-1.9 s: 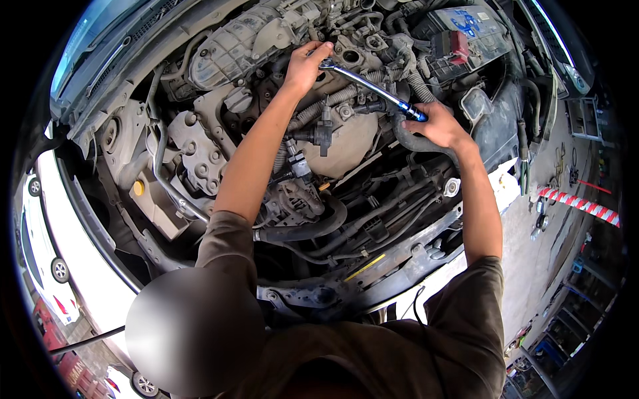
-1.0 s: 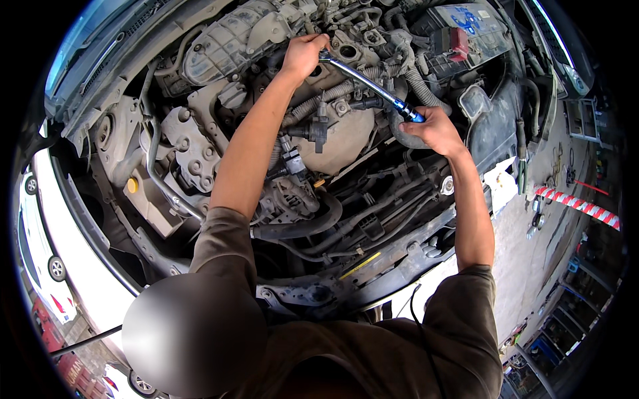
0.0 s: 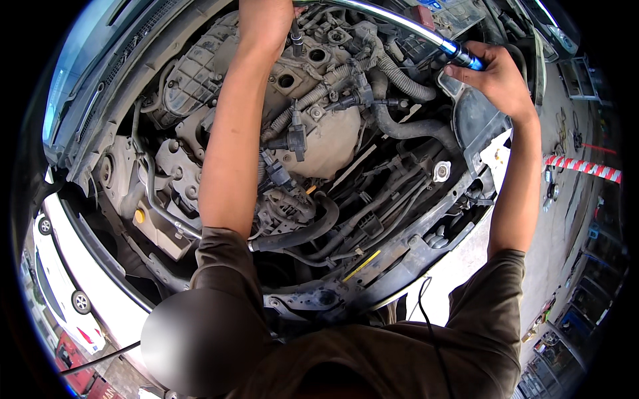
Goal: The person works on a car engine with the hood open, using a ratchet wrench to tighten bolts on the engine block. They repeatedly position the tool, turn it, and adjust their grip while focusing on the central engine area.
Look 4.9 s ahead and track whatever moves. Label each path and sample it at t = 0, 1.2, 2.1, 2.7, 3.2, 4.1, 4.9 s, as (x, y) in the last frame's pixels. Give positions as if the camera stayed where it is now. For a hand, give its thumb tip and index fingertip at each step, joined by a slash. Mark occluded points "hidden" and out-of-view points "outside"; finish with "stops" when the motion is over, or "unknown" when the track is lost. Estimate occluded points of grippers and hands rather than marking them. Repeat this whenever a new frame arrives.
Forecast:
chrome ratchet wrench with blue handle: (407, 24) (392, 56) (375, 87) (359, 94) (349, 99) (360, 103) (318, 115)
left hand: outside (322, 11)/(325, 19) (326, 22)/(328, 27) (325, 22)/(327, 31) (325, 24)/(326, 32) (258, 3)/(266, 19) (245, 80)/(253, 86)
right hand: (447, 71)/(457, 69) (416, 81)/(425, 75) (381, 106)/(390, 115) (367, 127)/(370, 128) (355, 133)/(356, 133) (387, 158)/(390, 147) (346, 136)/(347, 119)

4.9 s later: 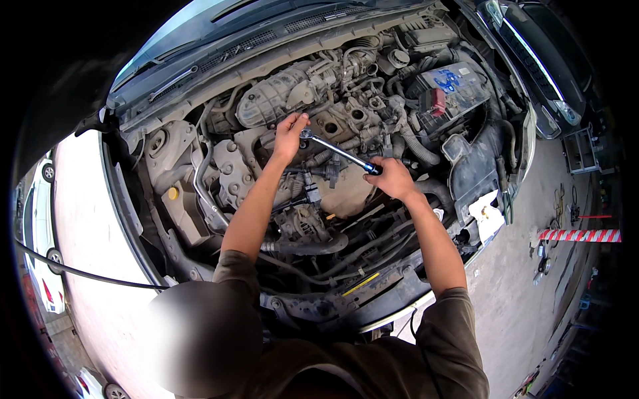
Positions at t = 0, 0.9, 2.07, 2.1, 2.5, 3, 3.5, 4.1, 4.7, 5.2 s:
chrome ratchet wrench with blue handle: (350, 158) (333, 184) (371, 126) (369, 126) (365, 140) (335, 156) (353, 158) (351, 152) (351, 122) (351, 118)
left hand: (304, 116)/(307, 123) (311, 122)/(315, 125) (320, 110)/(324, 107) (321, 109)/(324, 106) (315, 109)/(318, 106) (303, 111)/(303, 109) (312, 134)/(310, 130) (311, 133)/(311, 129) (316, 138)/(316, 130) (318, 139)/(319, 134)
right hand: (368, 177)/(371, 165) (328, 216)/(339, 205) (378, 141)/(386, 125) (378, 139)/(386, 124) (373, 151)/(380, 149) (334, 171)/(341, 170) (332, 151)/(339, 135) (308, 138)/(313, 115) (320, 131)/(317, 115) (321, 131)/(317, 115)

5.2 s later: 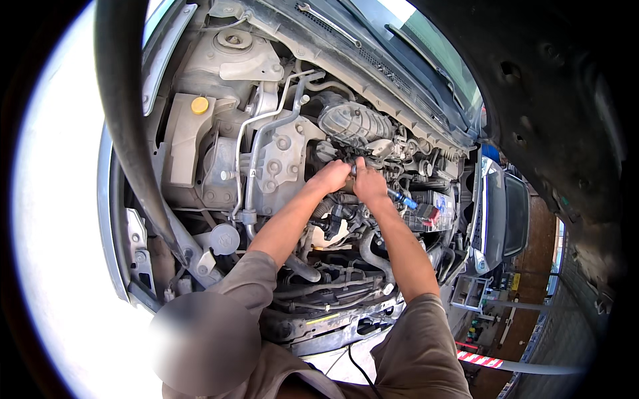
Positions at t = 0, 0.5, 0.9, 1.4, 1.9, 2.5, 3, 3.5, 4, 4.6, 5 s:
chrome ratchet wrench with blue handle: (383, 188) (369, 216) (366, 218) (383, 191) (376, 191) (368, 197) (362, 217) (339, 221) (322, 215) (381, 176) (376, 196)
left hand: (343, 178)/(345, 175) (347, 176)/(349, 172) (348, 175)/(348, 173) (345, 180)/(347, 175) (346, 176)/(348, 172) (340, 161)/(342, 160) (353, 163)/(359, 153) (348, 158)/(354, 152) (359, 169)/(366, 167) (347, 161)/(350, 157) (352, 161)/(352, 161)
right hand: (356, 177)/(362, 164) (353, 173)/(362, 169) (353, 178)/(356, 180) (352, 178)/(364, 163) (348, 172)/(366, 161) (362, 210)/(366, 213) (369, 230)/(364, 240) (342, 241)/(334, 246) (300, 242)/(298, 234) (399, 186)/(400, 176) (391, 217)/(391, 210)

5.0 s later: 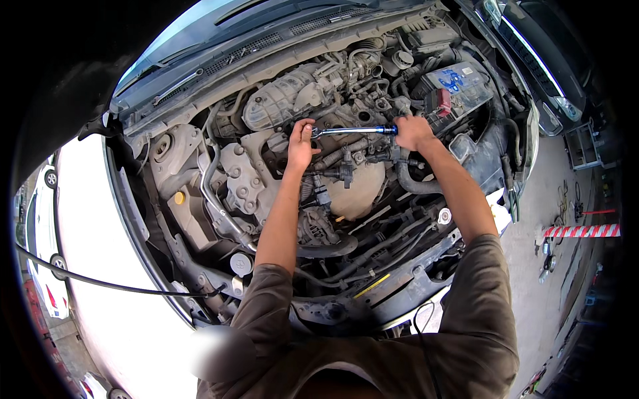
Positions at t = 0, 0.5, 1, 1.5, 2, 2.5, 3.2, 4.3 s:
chrome ratchet wrench with blue handle: (365, 130) (342, 177) (275, 178) (281, 180) (367, 134) (344, 106) (366, 150) (281, 176)
left hand: (309, 125)/(314, 123) (306, 122)/(312, 115) (313, 126)/(319, 116) (310, 116)/(317, 110) (316, 125)/(317, 118) (303, 126)/(303, 120) (310, 121)/(311, 116) (323, 131)/(328, 121)
right hand: (401, 135)/(399, 126) (362, 219)/(370, 204) (245, 214)/(239, 211) (255, 219)/(256, 213) (401, 141)/(399, 134) (379, 93)/(370, 79) (395, 169)/(396, 163) (242, 231)/(241, 220)

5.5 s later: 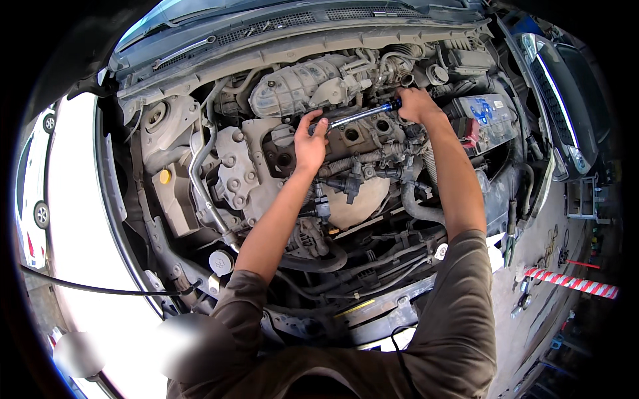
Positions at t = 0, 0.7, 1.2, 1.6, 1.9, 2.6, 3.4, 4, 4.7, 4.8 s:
chrome ratchet wrench with blue handle: (364, 114) (377, 148) (374, 164) (373, 168) (381, 153) (361, 148) (350, 124) (313, 105) (318, 195) (289, 205)
left hand: (325, 120)/(321, 112) (321, 114)/(328, 118) (322, 116)/(328, 112) (325, 119)/(330, 115) (326, 112)/(332, 114) (268, 96)/(277, 95) (283, 126)/(288, 122) (269, 140)/(277, 138) (285, 131)/(290, 126) (285, 130)/(293, 126)
right hand: (405, 107)/(399, 95) (401, 167)/(414, 160) (393, 189)/(405, 178) (392, 192)/(404, 184) (405, 177)/(414, 165) (393, 177)/(405, 163) (384, 126)/(381, 110) (352, 82)/(344, 69) (328, 239)/(340, 224) (283, 260)/(296, 241)

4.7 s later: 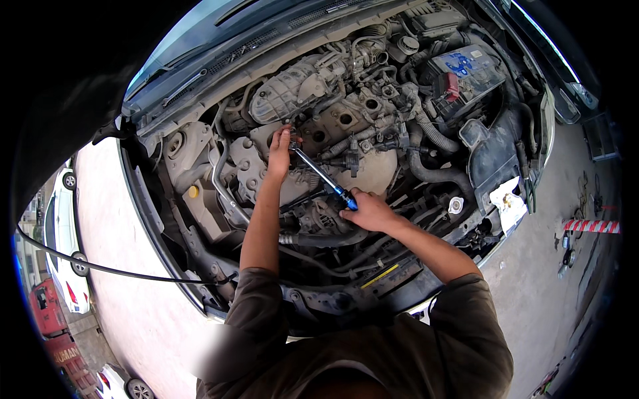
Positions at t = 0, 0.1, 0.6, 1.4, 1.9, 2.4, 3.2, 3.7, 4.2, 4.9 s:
chrome ratchet wrench with blue handle: (326, 179) (303, 193) (315, 185) (328, 175) (332, 171) (338, 125) (337, 114) (343, 134) (336, 163) (342, 112)
left hand: (286, 130)/(290, 126) (286, 130)/(293, 126) (268, 133)/(276, 134) (276, 131)/(280, 132) (284, 130)/(284, 129) (287, 130)/(286, 129) (281, 128)/(285, 129) (287, 126)/(291, 129) (288, 127)/(291, 129) (295, 122)/(299, 125)
right hand: (343, 215)/(352, 200) (305, 241)/(316, 223) (334, 222)/(345, 219) (344, 194)/(338, 177) (345, 181)/(339, 167) (349, 134)/(347, 125) (337, 125)/(335, 115) (337, 140)/(337, 136) (329, 165)/(332, 158) (343, 117)/(343, 113)

